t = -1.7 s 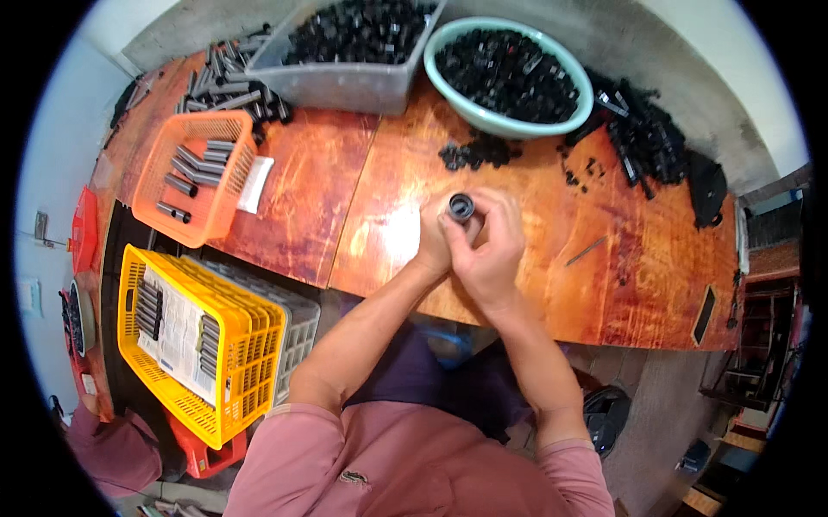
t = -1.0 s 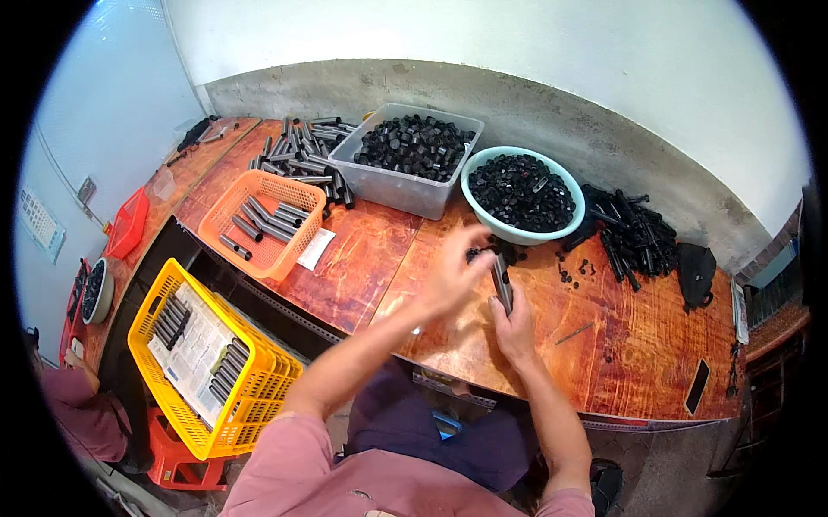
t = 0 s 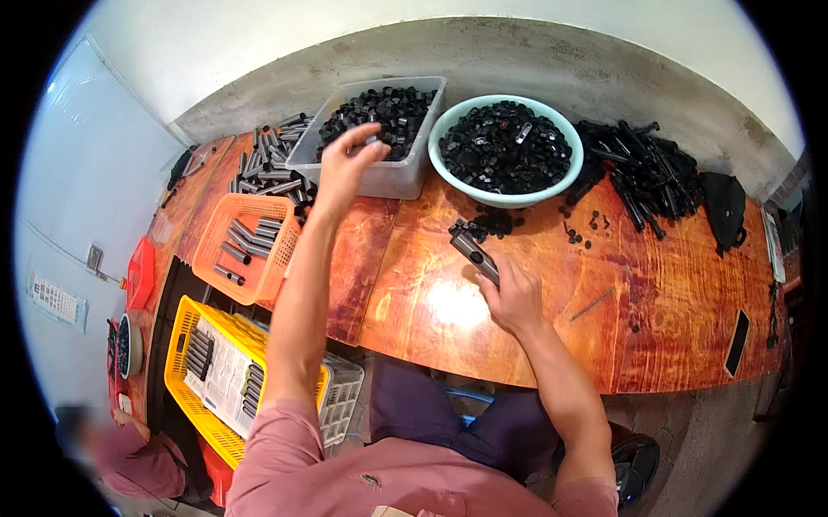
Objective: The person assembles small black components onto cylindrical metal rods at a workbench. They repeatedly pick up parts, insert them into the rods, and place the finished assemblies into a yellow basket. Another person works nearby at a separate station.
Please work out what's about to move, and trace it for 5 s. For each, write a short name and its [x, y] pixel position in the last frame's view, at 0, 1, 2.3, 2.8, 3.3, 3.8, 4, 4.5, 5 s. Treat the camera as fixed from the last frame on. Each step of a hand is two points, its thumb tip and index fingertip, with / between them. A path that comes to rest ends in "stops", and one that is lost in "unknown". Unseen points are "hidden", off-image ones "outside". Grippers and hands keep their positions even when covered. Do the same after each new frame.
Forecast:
gray metal tube with side hole and black end: [477, 258] [470, 268] [467, 278] [479, 276] [464, 262] [463, 260] [456, 259] [463, 261] [471, 263]
left hand: [372, 145]/[368, 128] [432, 238]/[447, 230] [446, 240]/[474, 234] [460, 246]/[484, 241] [449, 237]/[471, 227] [444, 236]/[466, 226] [438, 238]/[459, 225] [447, 239]/[468, 224] [459, 245]/[477, 227]
right hand: [480, 276]/[487, 254] [479, 288]/[487, 263] [466, 294]/[471, 275] [477, 288]/[479, 268] [487, 300]/[491, 283] [367, 514]/[326, 491] [442, 510]/[440, 515] [499, 313]/[497, 307] [509, 294]/[510, 289]

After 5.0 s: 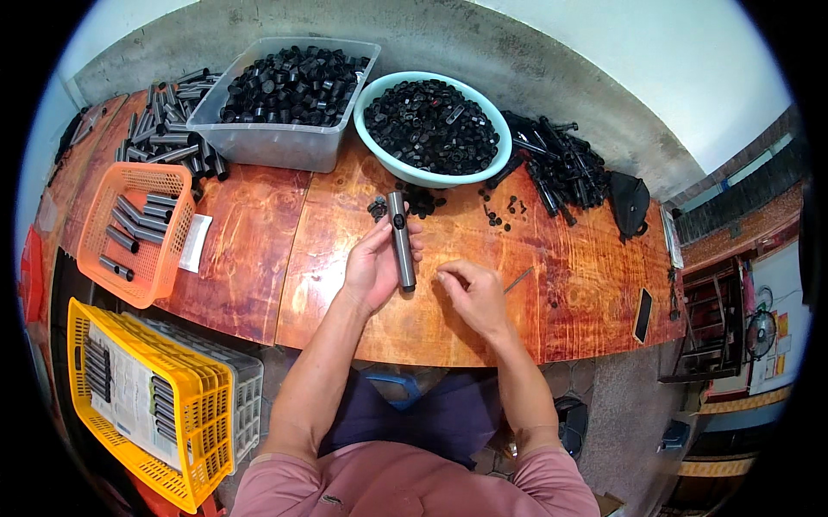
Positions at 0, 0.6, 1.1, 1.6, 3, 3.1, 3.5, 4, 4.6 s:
gray metal tube with side hole and black end: [401, 242] [402, 241] [385, 239] [372, 233] [405, 244] [407, 245] [416, 253] [410, 261] [413, 267]
small black oval button: hidden hidden hidden [432, 212] [439, 228] [437, 224] [424, 234] hidden hidden
left hand: [391, 223]/[407, 205] [389, 230]/[409, 204] [371, 213]/[394, 204] [356, 207]/[378, 197] [397, 220]/[414, 212] [400, 221]/[415, 213] [413, 230]/[422, 217] [412, 229]/[426, 233] [421, 240]/[432, 242]
right hand: [444, 275]/[442, 270] [420, 277]/[424, 274] [438, 262]/[438, 258] [433, 217]/[435, 207] [441, 236]/[443, 223] [439, 236]/[442, 220] [428, 244]/[430, 227] [429, 243]/[431, 224] [431, 230]/[428, 223]

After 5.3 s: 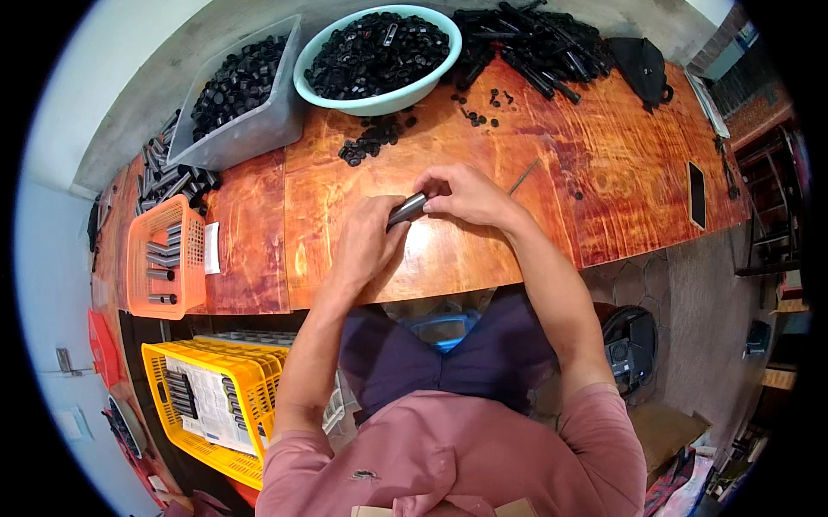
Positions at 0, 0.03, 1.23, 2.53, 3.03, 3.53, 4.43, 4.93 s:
gray metal tube with side hole and black end: [402, 212] [404, 211] [405, 230] [409, 229] [404, 219] [408, 223] [379, 222] [382, 243]
small black oval button: hidden hidden hidden hidden hidden hidden [391, 208] [380, 221]
left hand: [407, 222]/[401, 204] [407, 222]/[402, 203] [407, 238]/[403, 221] [415, 239]/[405, 220] [411, 230]/[402, 210] [415, 233]/[406, 213] [377, 209]/[381, 207] [357, 215]/[397, 219]
right hand: [430, 207]/[421, 196] [431, 206]/[422, 196] [397, 171]/[404, 168] [398, 173]/[407, 172] [399, 164]/[407, 163] [402, 167]/[409, 166] [438, 180]/[439, 184] [419, 225]/[420, 221]

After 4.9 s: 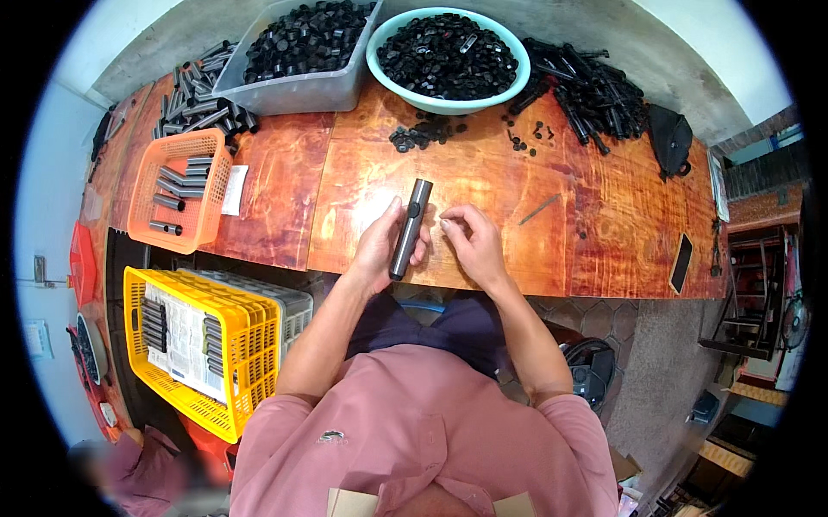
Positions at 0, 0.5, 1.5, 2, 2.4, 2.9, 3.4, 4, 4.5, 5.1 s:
gray metal tube with side hole and black end: [410, 229] [403, 230] [425, 241] [439, 209] [435, 214] [424, 220] [425, 229] [385, 222] [326, 246] [209, 382]
small black oval button: [414, 209] hidden hidden hidden hidden hidden hidden [386, 202] hidden hidden
left hand: [395, 198]/[429, 211] [395, 196]/[424, 211] [430, 220]/[446, 225] [436, 224]/[439, 200] [429, 226]/[432, 207] [430, 226]/[430, 210] [431, 237]/[427, 217] [375, 204]/[390, 192] [308, 232]/[325, 232] [200, 377]/[204, 382]
right hand: [447, 222]/[447, 219] [451, 231]/[451, 229] [466, 224]/[463, 222] [457, 207]/[458, 195] [460, 217]/[458, 205] [432, 168]/[444, 158] [435, 176]/[444, 168] [464, 157]/[466, 163] [470, 154]/[473, 154] [471, 150]/[475, 150]

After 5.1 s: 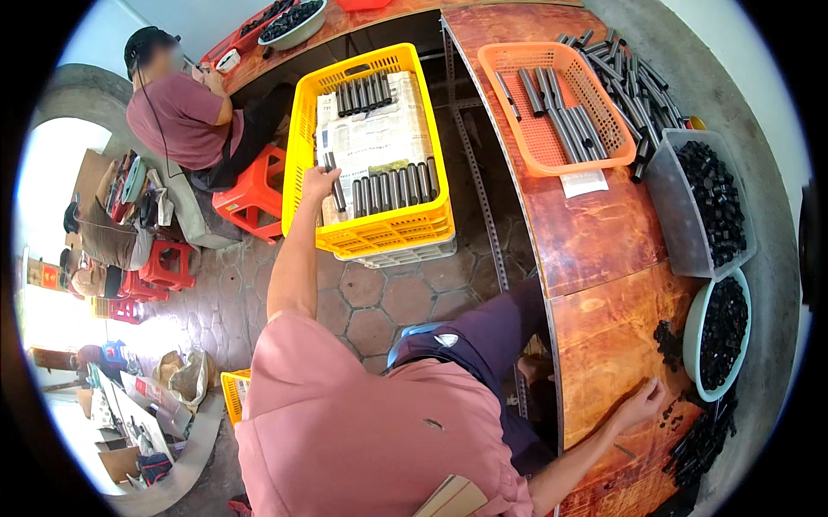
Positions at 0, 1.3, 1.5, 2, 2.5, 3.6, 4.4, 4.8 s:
gray metal tube with side hole and black end: [335, 182] [347, 201] [348, 200] [336, 190] [337, 204] [347, 200] stops
left hand: [337, 171]/[332, 176] [350, 204]/[343, 210] [351, 204]/[343, 210] [339, 191]/[334, 196] [337, 202]/[337, 203] [353, 208]/[345, 215] [335, 178]/[325, 196] [424, 149]/[421, 191]

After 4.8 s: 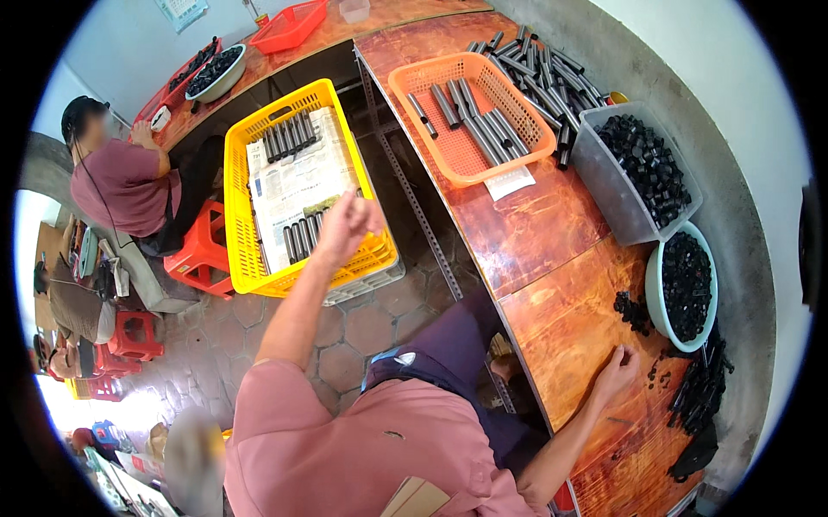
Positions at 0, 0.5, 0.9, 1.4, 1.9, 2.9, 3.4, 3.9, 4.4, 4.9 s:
gray metal tube with side hole: hidden hidden hidden hidden hidden [473, 152] [564, 256] [578, 348] [578, 356] [573, 319]
left hand: [348, 183]/[352, 224] [431, 223]/[426, 265] [434, 246]/[427, 289] [418, 239]/[415, 284] [415, 225]/[408, 244] [469, 145]/[478, 143] [579, 255]/[571, 238] [585, 341]/[589, 326] [585, 333]/[591, 332] [580, 306]/[590, 314]
right hand: [623, 347]/[623, 349] [613, 342]/[614, 339] [453, 302]/[460, 280] [438, 294]/[446, 288] [459, 295]/[461, 280] [536, 312]/[546, 302] [548, 316]/[555, 304] [569, 375]/[573, 357] [577, 385]/[572, 365] [621, 394]/[620, 388]

